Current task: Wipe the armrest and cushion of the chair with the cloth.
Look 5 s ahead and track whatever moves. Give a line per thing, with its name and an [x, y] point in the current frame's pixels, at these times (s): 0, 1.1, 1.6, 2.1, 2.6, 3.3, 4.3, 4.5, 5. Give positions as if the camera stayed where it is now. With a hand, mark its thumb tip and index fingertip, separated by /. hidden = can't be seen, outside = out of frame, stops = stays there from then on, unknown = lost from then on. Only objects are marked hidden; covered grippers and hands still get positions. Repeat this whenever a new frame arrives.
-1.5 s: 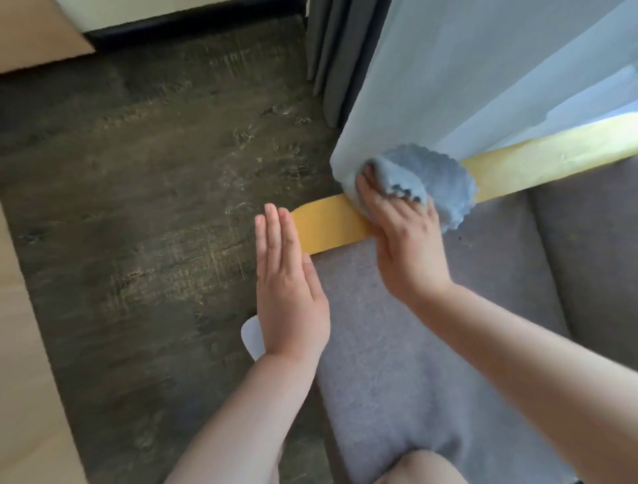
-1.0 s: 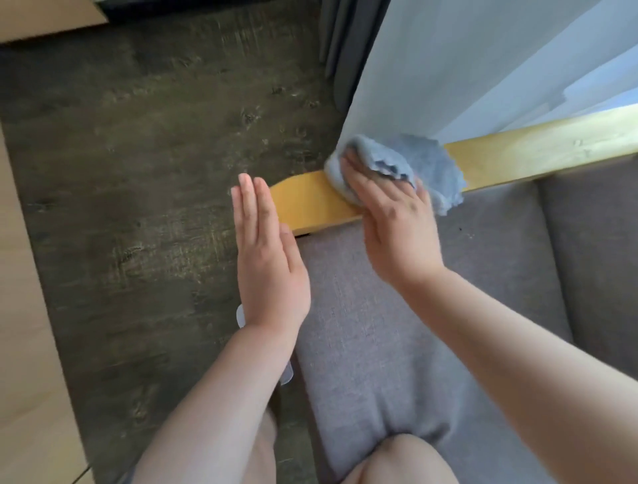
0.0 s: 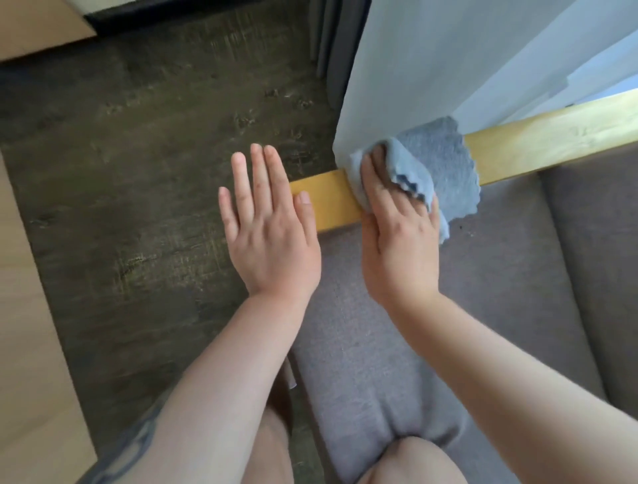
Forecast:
light blue cloth: [419, 174] [426, 155] [428, 174] [352, 181] [463, 175] [473, 161] [558, 138] [519, 142] outside
left hand: [293, 193]/[262, 151] [339, 176]/[321, 135] [295, 199]/[275, 162] [287, 199]/[267, 163] [293, 198]/[291, 166] [296, 198]/[289, 172] [456, 161]/[460, 114] [452, 159]/[442, 123] [456, 157]/[441, 123]
right hand: [371, 216]/[366, 164] [397, 185]/[371, 149] [383, 211]/[372, 161] [315, 213]/[299, 182] [416, 209]/[419, 168] [427, 184]/[426, 144] [511, 179]/[514, 130] [473, 184]/[470, 138] [619, 110]/outside

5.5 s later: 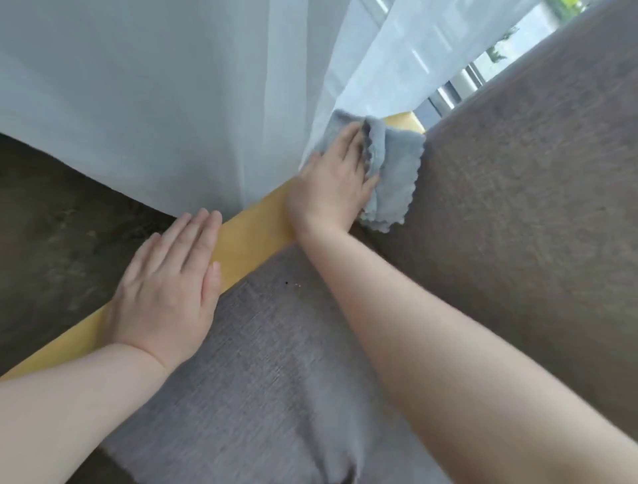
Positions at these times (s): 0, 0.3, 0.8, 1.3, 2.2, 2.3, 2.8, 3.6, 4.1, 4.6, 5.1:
light blue cloth: [377, 166] [372, 169] [329, 172] [316, 201] [308, 188] [275, 225] [156, 294] [284, 311] [283, 305] [290, 274] [219, 405]
left hand: [211, 259]/[205, 215] [210, 260]/[206, 217] [211, 260]/[209, 217] [208, 261]/[204, 222] [199, 278]/[199, 226] [138, 312]/[150, 258] [40, 357]/[57, 308] [243, 362]/[238, 318] [218, 357]/[200, 316] [193, 378]/[180, 334] [178, 386]/[177, 339]
right hand: [325, 158]/[367, 122] [320, 166]/[370, 130] [296, 200]/[297, 160] [266, 221]/[281, 174] [271, 211]/[266, 178] [237, 260]/[243, 215] [117, 339]/[90, 309] [259, 319]/[281, 287] [280, 330]/[277, 286] [263, 295]/[282, 253] [215, 425]/[212, 384]

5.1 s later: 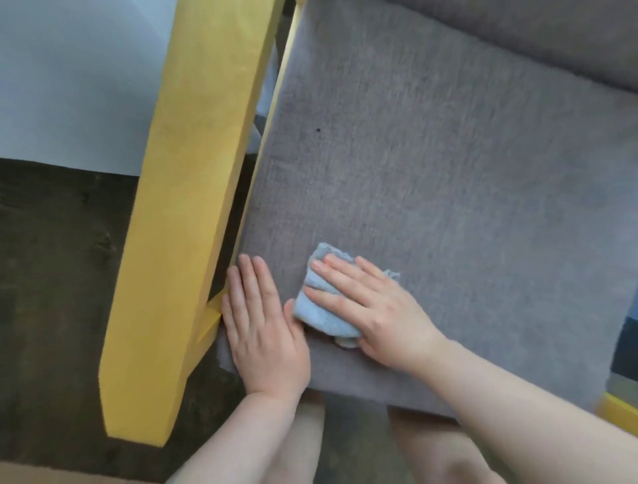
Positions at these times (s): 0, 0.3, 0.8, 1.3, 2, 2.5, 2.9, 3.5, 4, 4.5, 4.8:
light blue cloth: [335, 293] [353, 285] [580, 293] [472, 322] [500, 159] [330, 65] [572, 155] [577, 286] [448, 264] [164, 242] [150, 141]
left hand: [284, 299]/[251, 261] [316, 277]/[289, 234] [376, 270]/[360, 226] [421, 268]/[409, 222] [420, 198]/[410, 149] [315, 205]/[273, 169] [347, 206]/[318, 160] [433, 255]/[436, 210] [342, 316]/[332, 256] [129, 349]/[51, 316] [181, 280]/[115, 196]
right hand: [343, 312]/[314, 281] [355, 311]/[341, 264] [553, 305]/[582, 263] [454, 344]/[471, 295] [469, 183]/[495, 140] [338, 104]/[320, 50] [547, 167]/[586, 141] [559, 295]/[583, 264] [445, 284]/[428, 240] [212, 264]/[122, 252] [224, 171]/[127, 136]

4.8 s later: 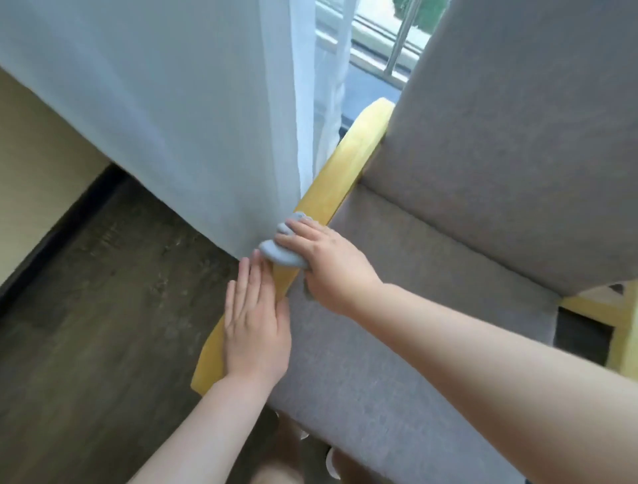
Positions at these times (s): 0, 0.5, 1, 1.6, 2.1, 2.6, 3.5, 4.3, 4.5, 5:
light blue cloth: [289, 244] [619, 100] outside outside outside outside outside outside outside outside
left hand: [279, 296]/[262, 258] [472, 72]/[455, 20] outside outside outside outside outside outside outside outside
right hand: [311, 260]/[280, 239] [616, 164]/[610, 66] outside [637, 1]/outside outside outside outside outside outside outside

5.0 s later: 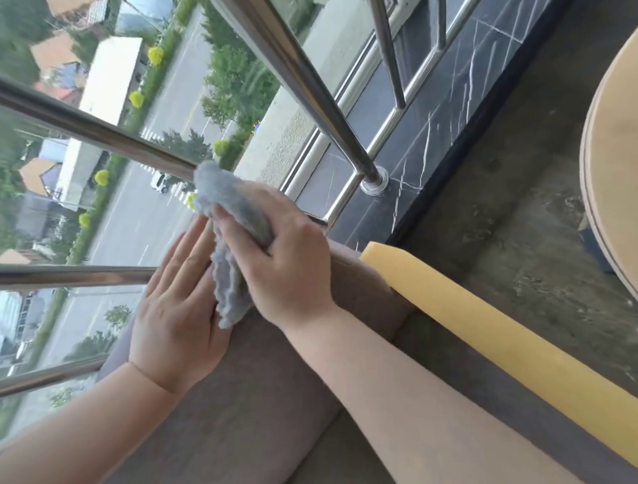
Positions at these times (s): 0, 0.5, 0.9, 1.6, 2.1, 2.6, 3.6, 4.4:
light blue cloth: [233, 228] [350, 256] [336, 248] [362, 263] [187, 233] [120, 404] outside outside
left hand: [232, 276]/[228, 225] [234, 269]/[231, 217] [233, 270]/[228, 218] [230, 267]/[224, 215] [212, 272]/[208, 234] [108, 480]/[50, 472] outside outside
right hand: [216, 214]/[218, 195] [334, 225]/[335, 253] [326, 224]/[325, 251] [365, 245]/[357, 260] [178, 247]/[182, 204] [121, 431]/[82, 424] outside outside

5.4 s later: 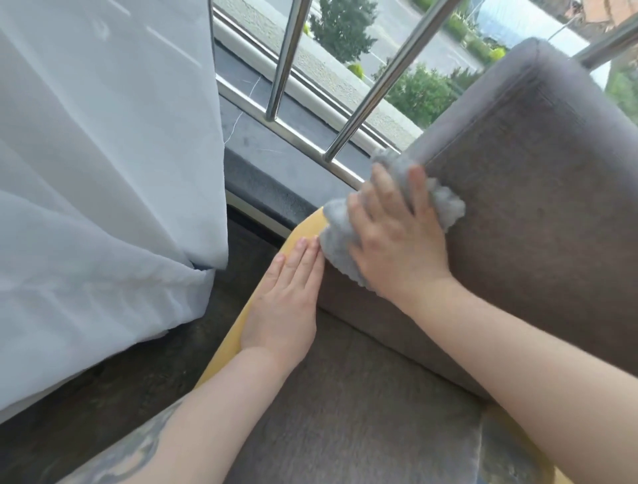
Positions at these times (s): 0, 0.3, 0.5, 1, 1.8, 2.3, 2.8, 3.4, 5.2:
light blue cloth: [387, 216] [457, 143] [342, 232] [415, 256] [601, 266] outside [602, 350] [629, 351] [400, 333]
left hand: [302, 290]/[316, 245] [296, 294]/[315, 244] [304, 293]/[311, 253] [312, 283]/[318, 240] [492, 227]/[578, 177] [545, 242]/[617, 233] [601, 303]/outside [576, 315]/outside [408, 281]/[451, 297]
right hand: [371, 227]/[382, 205] [453, 161]/[452, 138] [332, 241]/[342, 247] [429, 254]/[394, 229] [580, 263]/outside outside [608, 347]/[631, 373] [617, 352]/[636, 375] [384, 311]/[382, 322]

